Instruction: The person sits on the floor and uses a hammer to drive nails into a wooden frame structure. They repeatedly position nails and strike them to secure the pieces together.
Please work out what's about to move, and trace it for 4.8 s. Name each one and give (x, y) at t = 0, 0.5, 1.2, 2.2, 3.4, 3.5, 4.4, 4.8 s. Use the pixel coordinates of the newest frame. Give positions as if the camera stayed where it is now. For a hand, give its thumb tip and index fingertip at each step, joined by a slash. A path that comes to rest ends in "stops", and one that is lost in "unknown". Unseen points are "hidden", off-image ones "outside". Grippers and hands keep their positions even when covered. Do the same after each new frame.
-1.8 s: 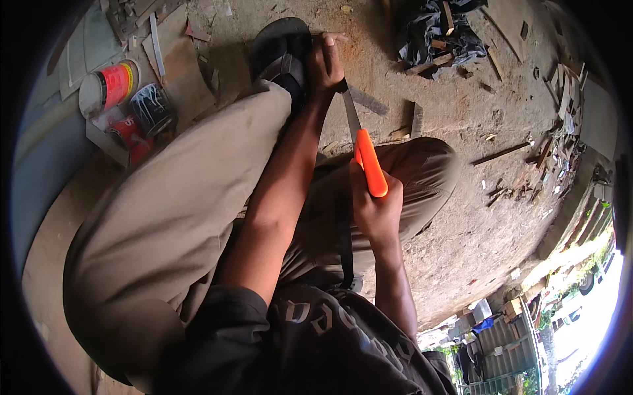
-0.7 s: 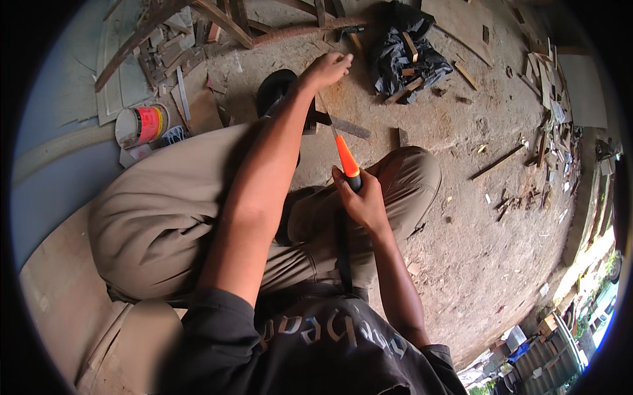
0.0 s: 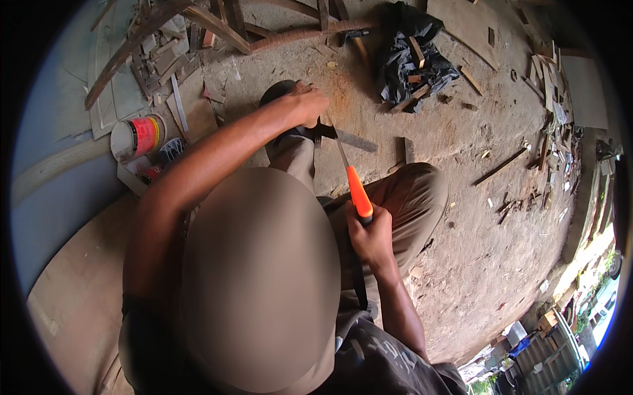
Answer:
hand saw with orange handle: (350, 170) (357, 197) (360, 207) (351, 186) (359, 211) (350, 175) (360, 224) (363, 216)
left hand: (306, 114)/(309, 112) (308, 131)/(307, 125) (310, 132)/(308, 125) (311, 128)/(309, 129) (311, 131)/(313, 125) (314, 129)/(316, 123) (309, 130)/(311, 127) (306, 126)/(307, 123)
right hand: (351, 215)/(353, 217) (363, 250)/(364, 260) (367, 264)/(368, 269) (355, 239)/(358, 245) (361, 265)/(362, 274) (351, 221)/(353, 228) (365, 275)/(363, 281) (366, 269)/(364, 268)

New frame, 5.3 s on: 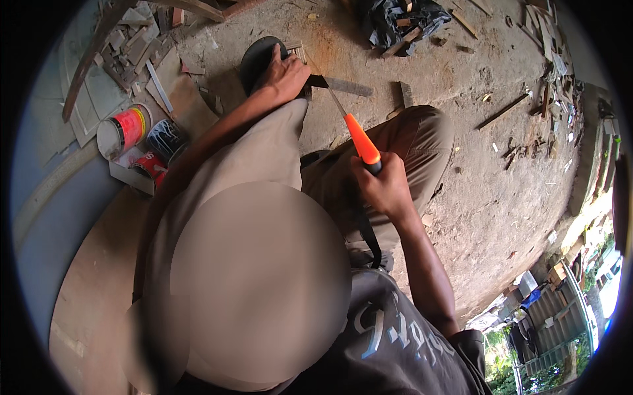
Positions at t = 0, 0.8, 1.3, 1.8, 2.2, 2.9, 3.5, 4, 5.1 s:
hand saw with orange handle: (344, 114) (334, 111) (338, 118) (343, 134) (351, 143) (353, 140) (349, 131) (349, 71) (335, 68)
short dark wood piece: (316, 81) (314, 88) (312, 82) (318, 83) (314, 81) (319, 82) (315, 80) (296, 76) (425, 67)
left hand: (297, 78)/(297, 76) (298, 87)/(294, 88) (291, 83)/(289, 81) (302, 84)/(300, 84) (292, 82)/(290, 80) (299, 77)/(297, 71) (302, 82)/(300, 86) (291, 86)/(291, 79) (461, 143)/(443, 54)
right hand: (363, 170)/(367, 177) (342, 156)/(347, 157) (339, 155)/(348, 164) (359, 171)/(366, 184) (371, 196)/(377, 204) (366, 195)/(372, 200) (357, 177)/(361, 180) (351, 128)/(360, 124) (495, 81)/(466, 49)

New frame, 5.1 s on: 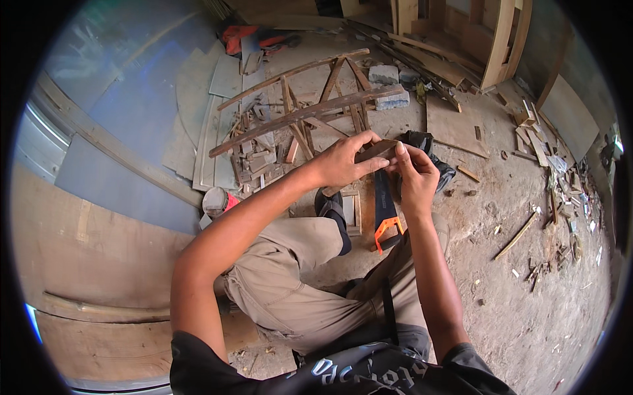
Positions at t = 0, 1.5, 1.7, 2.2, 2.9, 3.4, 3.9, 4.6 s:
short dark wood piece: (378, 151) (407, 208) (404, 207) (361, 137) (313, 85) (312, 85) (304, 89) (300, 88)
wooden chair frame: (307, 111) (307, 111) (323, 105) (285, 98) (254, 77) (275, 81) (287, 85) (276, 74)
left hand: (387, 163)/(385, 148) (335, 129)/(333, 106) (335, 126)/(331, 101) (310, 99)/(302, 92) (291, 117)/(288, 124) (294, 120)/(288, 126) (293, 124)/(286, 130) (285, 87)/(295, 94)
right hand: (401, 148)/(396, 147) (403, 205)/(402, 210) (402, 206)/(402, 211) (359, 140)/(362, 141) (315, 74)/(318, 80) (312, 73)/(314, 80) (304, 78)/(306, 86) (301, 79)/(308, 85)

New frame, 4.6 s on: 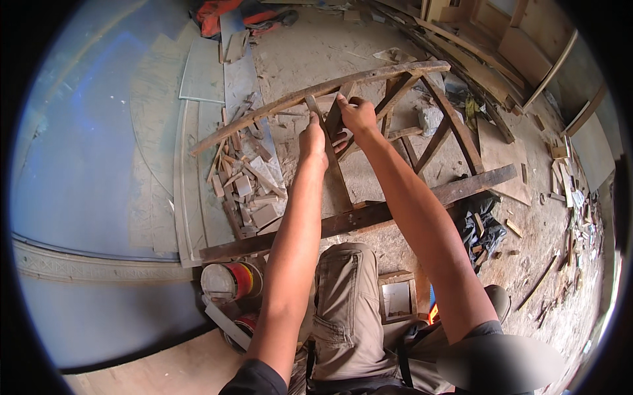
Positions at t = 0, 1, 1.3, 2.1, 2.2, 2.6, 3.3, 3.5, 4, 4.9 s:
short dark wood piece: (337, 109) (336, 111) (339, 109) (336, 112) (339, 110) (339, 107) (336, 106) (337, 103) (351, 83) (424, 121)
wooden chair frame: (361, 153) (363, 154) (365, 154) (363, 154) (366, 153) (362, 156) (364, 151) (369, 149) (391, 140) (391, 125)
left hand: (315, 110)/(331, 122) (310, 102)/(333, 121) (328, 102)/(338, 121) (321, 99)/(337, 121) (332, 102)/(341, 122) (342, 123)/(341, 128) (335, 123)/(334, 129) (335, 123)/(333, 127) (337, 104)/(335, 109) (396, 116)/(405, 88)
right hand: (341, 94)/(349, 103) (336, 96)/(347, 109) (336, 95)/(345, 110) (340, 97)/(346, 110) (341, 96)/(346, 109) (340, 96)/(345, 108) (392, 91)/(402, 82) (441, 121)/(448, 123) (461, 131)/(461, 133) (425, 156)/(484, 107)

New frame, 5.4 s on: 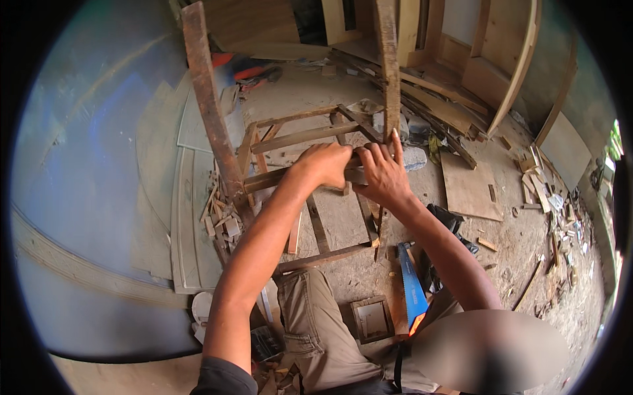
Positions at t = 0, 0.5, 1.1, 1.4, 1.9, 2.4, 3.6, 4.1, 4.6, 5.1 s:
short dark wood piece: (354, 175) (351, 181) (358, 182) (374, 181) (387, 189) (402, 199) (364, 221) (382, 219) (370, 237) (364, 241)
wooden chair frame: (307, 173) (299, 178) (301, 181) (315, 175) (345, 177) (361, 181) (348, 185) (362, 187) (363, 198) (340, 207)
left hand: (339, 180)/(341, 162) (338, 191)/(338, 171) (343, 193)/(342, 175) (361, 191)/(360, 169) (285, 221)/(264, 213) (300, 224)/(297, 223) (399, 153)/(370, 120) (377, 195)/(356, 174) (360, 223)/(346, 212) (367, 245)/(366, 235)
right hand: (360, 183)/(364, 148) (353, 186)/(359, 155) (359, 189)/(365, 165) (372, 189)/(381, 162) (392, 194)/(402, 168) (404, 203)/(417, 180) (358, 219)/(367, 214) (376, 220)/(387, 214) (366, 239)/(377, 231) (369, 242)/(380, 229)

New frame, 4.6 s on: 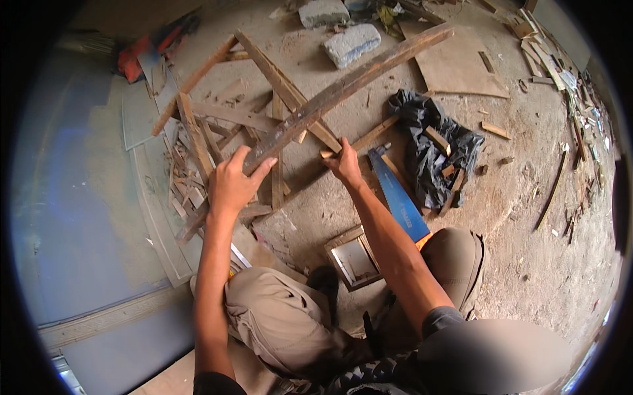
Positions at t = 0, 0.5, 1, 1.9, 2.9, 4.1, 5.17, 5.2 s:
wooden chair frame: (272, 123) (260, 143) (257, 150) (257, 150) (254, 143) (252, 152) stops
left hand: (273, 161)/(253, 153) (325, 169)/(319, 156) (330, 159)/(327, 152) (331, 163)/(326, 151) (327, 165)/(328, 154) (330, 164)/(329, 149) (326, 167)/(324, 153) (323, 168)/(321, 154)
right hand: (324, 160)/(335, 144) (329, 162)/(340, 140) (405, 227)/(403, 204) (375, 184)/(383, 168) (328, 153)/(345, 137) (327, 156)/(348, 147) stops

